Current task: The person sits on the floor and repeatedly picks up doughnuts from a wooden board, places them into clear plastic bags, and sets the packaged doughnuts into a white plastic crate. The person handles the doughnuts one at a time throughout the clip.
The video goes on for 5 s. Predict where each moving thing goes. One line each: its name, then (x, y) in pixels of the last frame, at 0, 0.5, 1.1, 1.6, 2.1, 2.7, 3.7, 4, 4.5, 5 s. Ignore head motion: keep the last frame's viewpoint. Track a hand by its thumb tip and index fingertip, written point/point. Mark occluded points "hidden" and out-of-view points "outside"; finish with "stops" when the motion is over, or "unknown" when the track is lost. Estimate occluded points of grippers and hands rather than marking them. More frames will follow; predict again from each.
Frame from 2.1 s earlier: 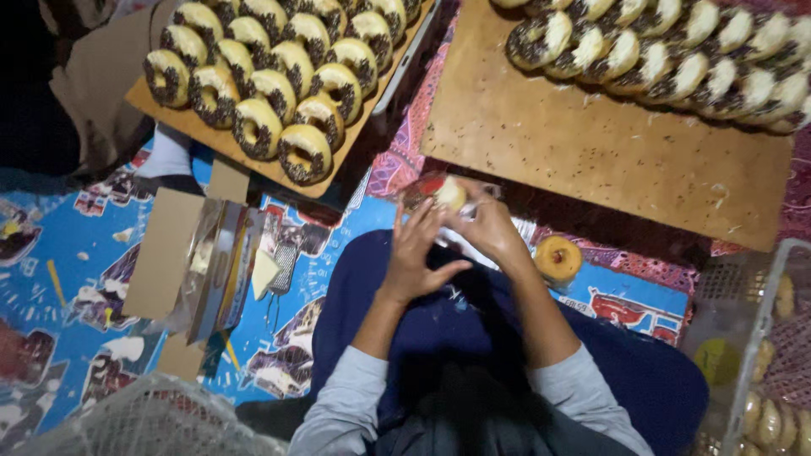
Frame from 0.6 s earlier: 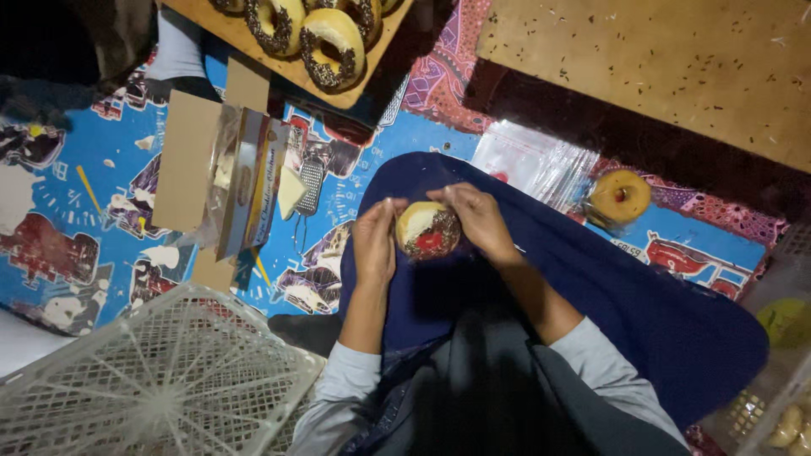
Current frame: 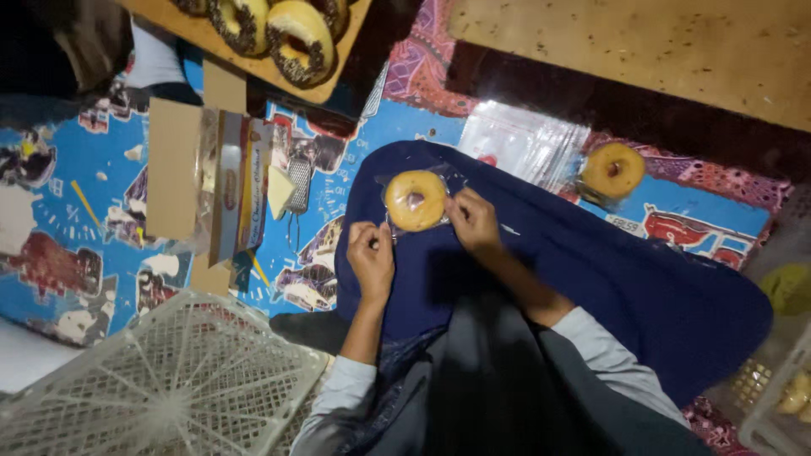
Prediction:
chocolate and cheese doughnut: (416, 200) (554, 198) (611, 197) (610, 200) outside hidden hidden hidden hidden hidden
clear plastic bag with red logo: (417, 198) (554, 198) (611, 196) (612, 202) outside hidden hidden hidden hidden hidden
doughnut in clear wrapper: (613, 170) (613, 170) (629, 183) (644, 197) outside hidden hidden hidden hidden hidden
clear plastic bag with red logo: hidden hidden hidden hidden hidden (536, 166) (596, 123) (544, 49) outside outside
left hand: (385, 228)/(383, 244) (521, 199)/(512, 199) (603, 198)/(573, 189) (611, 202)/(611, 173) (574, 200)/(563, 196) (513, 160)/(514, 156) (587, 130)/(596, 111) (523, 43)/outside outside outside
right hand: (453, 204)/(460, 212) (578, 180)/(571, 177) (663, 183)/(642, 179) (696, 192)/(714, 172) outside outside (609, 149)/(611, 105) (525, 97)/(525, 53) outside (499, 34)/outside

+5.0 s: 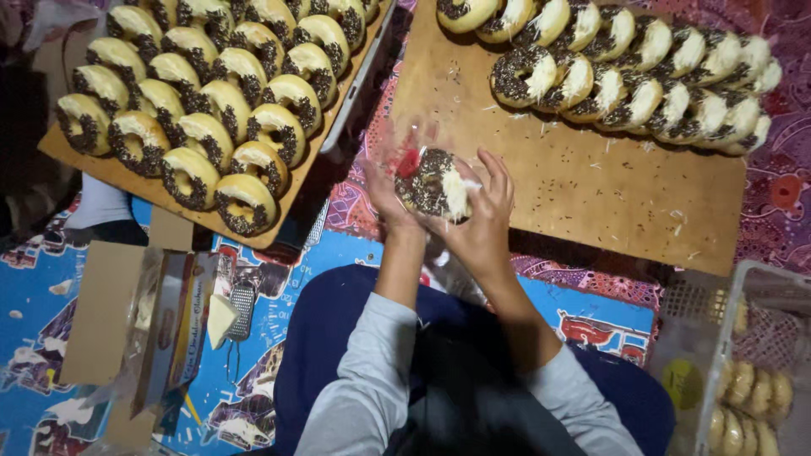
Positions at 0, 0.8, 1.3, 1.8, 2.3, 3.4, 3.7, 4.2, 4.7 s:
chocolate and cheese doughnut: (433, 185) (307, 383) (296, 411) (294, 396) (325, 405) (543, 299) (549, 294) stops
clear plastic bag with red logo: (419, 165) outside outside outside (287, 455) (543, 299) (549, 294) stops
clear plastic bag with red logo: hidden hidden hidden hidden hidden (451, 268) (447, 264) (470, 239) (460, 234)
left hand: (365, 163)/(392, 128) (305, 326)/(303, 311) (309, 331)/(324, 323) (303, 340)/(317, 329) (329, 336)/(335, 332) (436, 275)/(437, 269) (436, 253)/(423, 224) (477, 262)/(476, 262) (451, 230)/(447, 229)
right hand: (419, 208)/(456, 155) (327, 350)/(337, 346) (322, 359)/(298, 341) (381, 338)/(381, 308) (372, 314)/(354, 319) (500, 263)/(523, 248) (452, 263)/(453, 257) (488, 247)/(500, 207) (486, 246)/(515, 199)

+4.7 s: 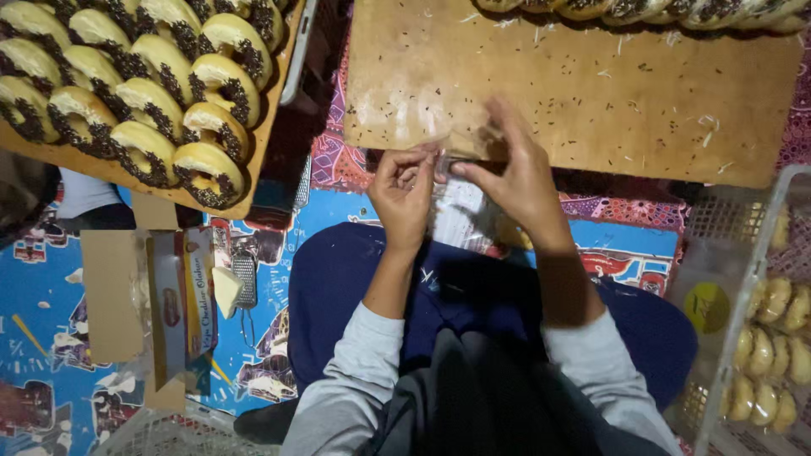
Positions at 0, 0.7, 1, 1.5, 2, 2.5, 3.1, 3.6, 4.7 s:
chocolate and cheese doughnut: (498, 4) (498, 4) outside (431, 125) (427, 183) (420, 260) (456, 324) (463, 412) (477, 320)
clear plastic bag with red logo: (437, 162) (444, 135) (383, 87) (362, 86) (373, 113) (379, 147) (396, 155) (411, 180) (450, 206)
left hand: (426, 160)/(421, 159) (409, 147)/(382, 101) (373, 68)/(355, 32) (328, 79)/(336, 64) (330, 129)/(353, 91) (351, 168)/(397, 118) (373, 152)/(391, 138) (380, 167)/(408, 156) (411, 195)/(444, 176)
right hand: (468, 172)/(496, 111) (434, 171)/(438, 136) (482, 21)/outside (447, 175)/(470, 104) (435, 188)/(484, 130) (440, 224)/(469, 166) (462, 270)/(490, 220) (467, 319)/(461, 254) (458, 274)/(497, 238)

